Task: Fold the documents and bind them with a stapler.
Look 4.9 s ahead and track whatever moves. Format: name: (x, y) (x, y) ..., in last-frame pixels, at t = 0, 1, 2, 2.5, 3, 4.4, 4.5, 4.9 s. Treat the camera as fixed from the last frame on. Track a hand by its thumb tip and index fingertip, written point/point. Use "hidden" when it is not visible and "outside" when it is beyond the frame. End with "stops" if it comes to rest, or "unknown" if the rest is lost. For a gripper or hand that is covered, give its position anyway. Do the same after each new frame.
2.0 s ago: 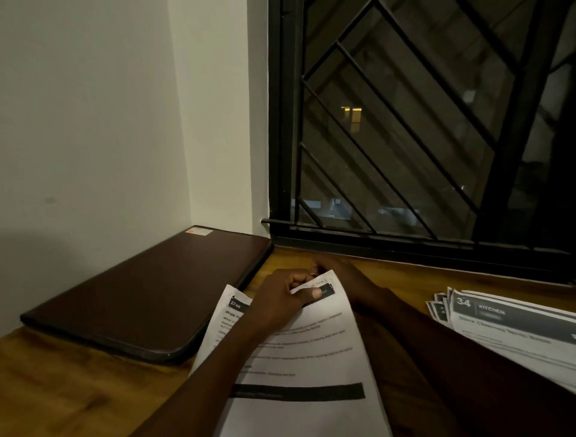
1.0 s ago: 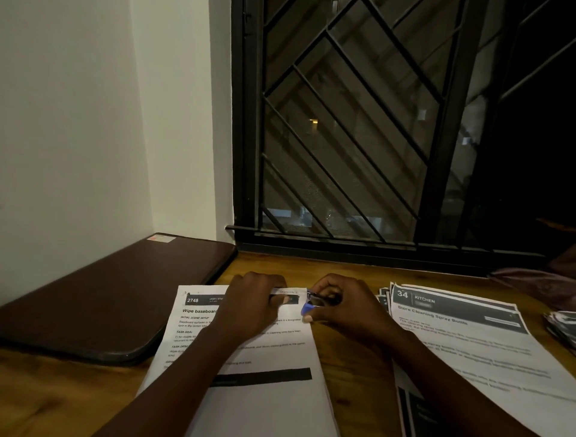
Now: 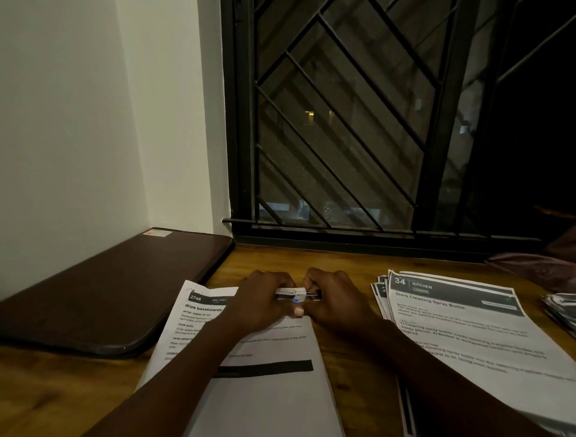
white document stack headed 2748: (256, 360) (256, 356) (239, 334) (243, 339) (260, 333) (301, 358) stops
small blue and metal stapler: (300, 296) (338, 290) (359, 297) stops
document stack headed 34 Kitchen: (475, 351) (475, 351) (475, 351) (475, 351) (475, 351) (472, 368) (475, 348) (541, 212)
left hand: (304, 307)/(297, 296) (295, 281)/(298, 280) (252, 320)/(244, 290) (255, 292)/(248, 272) (240, 293)/(228, 278) (431, 314)/(428, 299) (429, 292)/(424, 274) (510, 147)/(515, 139)
right hand: (293, 300)/(303, 294) (328, 305)/(335, 287) (303, 281)/(313, 283) (328, 275)/(325, 283) (323, 304)/(316, 302) (517, 314)/(528, 305) (525, 307)/(507, 303) outside

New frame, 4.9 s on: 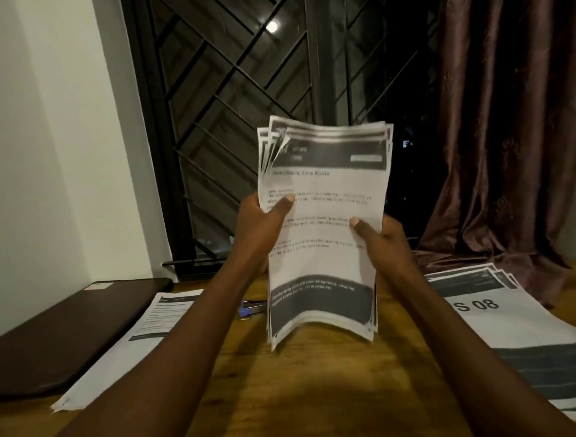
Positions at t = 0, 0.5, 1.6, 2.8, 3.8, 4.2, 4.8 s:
document stack headed 34 Kitchen: (322, 230) (311, 250) (301, 336) (310, 352) stops
left hand: (291, 196)/(291, 191) (277, 211)/(272, 206) (268, 321)/(276, 308) (261, 301)/(267, 294) (259, 300)/(265, 290) stops
right hand: (354, 218)/(349, 207) (343, 211)/(343, 203) (325, 285)/(321, 289) (336, 297)/(342, 295) (340, 305)/(330, 304) (340, 297)/(347, 295) (339, 293)/(338, 293)

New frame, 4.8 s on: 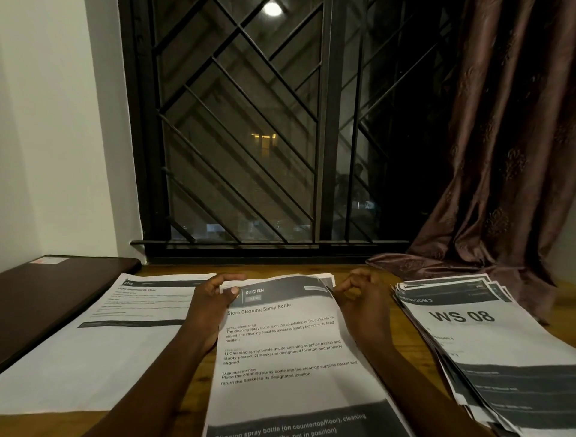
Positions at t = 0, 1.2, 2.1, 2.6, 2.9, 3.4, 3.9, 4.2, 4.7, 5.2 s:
right hand: (333, 292)/(334, 292) (331, 286)/(335, 294) (326, 282)/(333, 268) (315, 291)/(315, 291) (323, 279)/(336, 278) (321, 282)/(323, 283) (277, 309)/(287, 317) (302, 289)/(325, 270) (322, 290)/(328, 272) (291, 316)/(291, 313)

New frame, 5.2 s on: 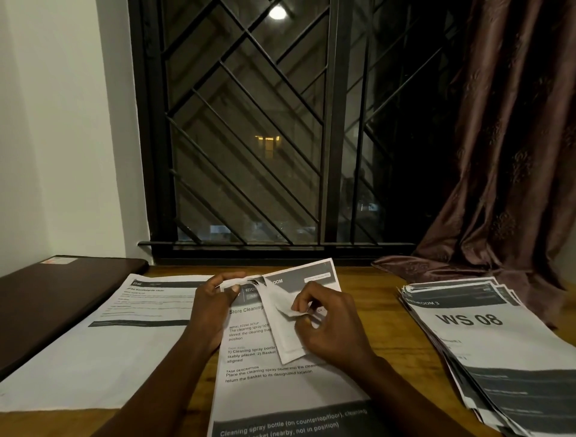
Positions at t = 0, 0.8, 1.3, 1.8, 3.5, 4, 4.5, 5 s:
small blue and metal stapler: hidden hidden (229, 300) (229, 300) (229, 300) (229, 300) (276, 295) (326, 289)
document stack headed 34 Kitchen: (291, 353) (303, 333) (300, 217) (294, 237) (278, 367) (277, 366) (277, 365) (281, 370)
left hand: (239, 287)/(246, 277) (271, 294)/(273, 284) (268, 199)/(267, 193) (261, 201)/(256, 194) (279, 291)/(283, 292) (282, 290)/(286, 289) (284, 293)/(286, 294) (292, 302)/(294, 306)
right hand: (298, 317)/(299, 314) (345, 273)/(339, 279) (339, 227)/(335, 218) (340, 193)/(330, 195) unknown

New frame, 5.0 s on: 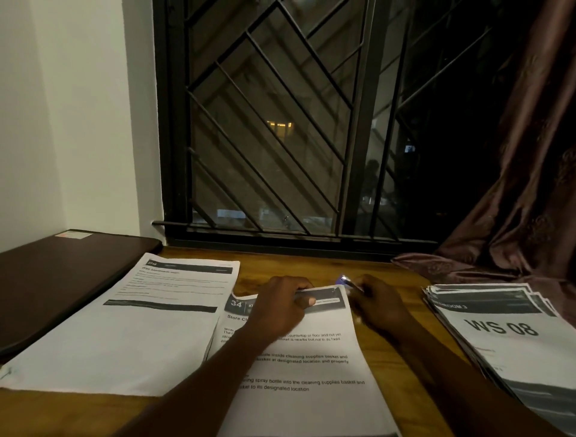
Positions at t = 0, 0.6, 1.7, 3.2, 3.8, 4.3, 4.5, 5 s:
small blue and metal stapler: (351, 285) (358, 308) (336, 305) (396, 318) stops
document stack headed 34 Kitchen: (301, 365) (299, 365) (301, 367) (235, 278) (201, 310) stops
document stack marked WS 08: (515, 353) (515, 353) (515, 353) (515, 353) (515, 353) (515, 353) (520, 372) (510, 384)
left hand: (314, 296)/(316, 300) (315, 299)/(319, 300) (319, 305)/(327, 291) (188, 267)/(194, 255) (164, 277)/(154, 255) (397, 299)/(377, 283) (481, 311)/(456, 302) (481, 331)/(467, 324)
right hand: (341, 289)/(345, 291) (343, 323)/(343, 310) (325, 315)/(335, 307) (271, 269)/(273, 265) (268, 281)/(284, 270) (474, 285)/(471, 286) (559, 318)/outside outside

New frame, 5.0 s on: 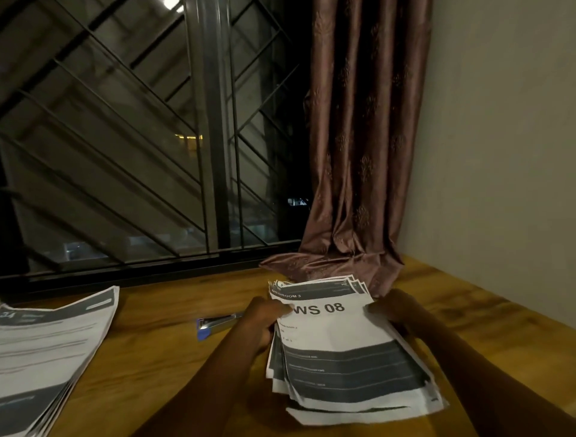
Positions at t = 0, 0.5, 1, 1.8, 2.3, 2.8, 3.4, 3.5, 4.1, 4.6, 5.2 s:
document stack marked WS 08: (340, 347) (305, 301) (122, 206) (116, 280) (125, 288) (130, 315) (127, 361) (127, 359) (127, 367) (115, 369) (111, 369)
left hand: (294, 314)/(290, 311) (271, 264)/(270, 257) (84, 179)/(73, 160) (81, 239)/(78, 230) (97, 273)/(94, 262) (96, 336)/(112, 313) (89, 307)/(98, 309) (91, 307)/(101, 308) (96, 325)/(108, 315) (92, 332)/(105, 315) (86, 326)/(100, 307)
right hand: (367, 307)/(374, 300) (328, 275)/(321, 273) (192, 202)/(201, 186) (169, 238)/(182, 222) (177, 263)/(190, 247) (178, 279)/(184, 262) (168, 308)/(169, 297) (171, 302)/(173, 293) (178, 288)/(177, 285) (178, 281)/(183, 276) (174, 285)/(177, 280)

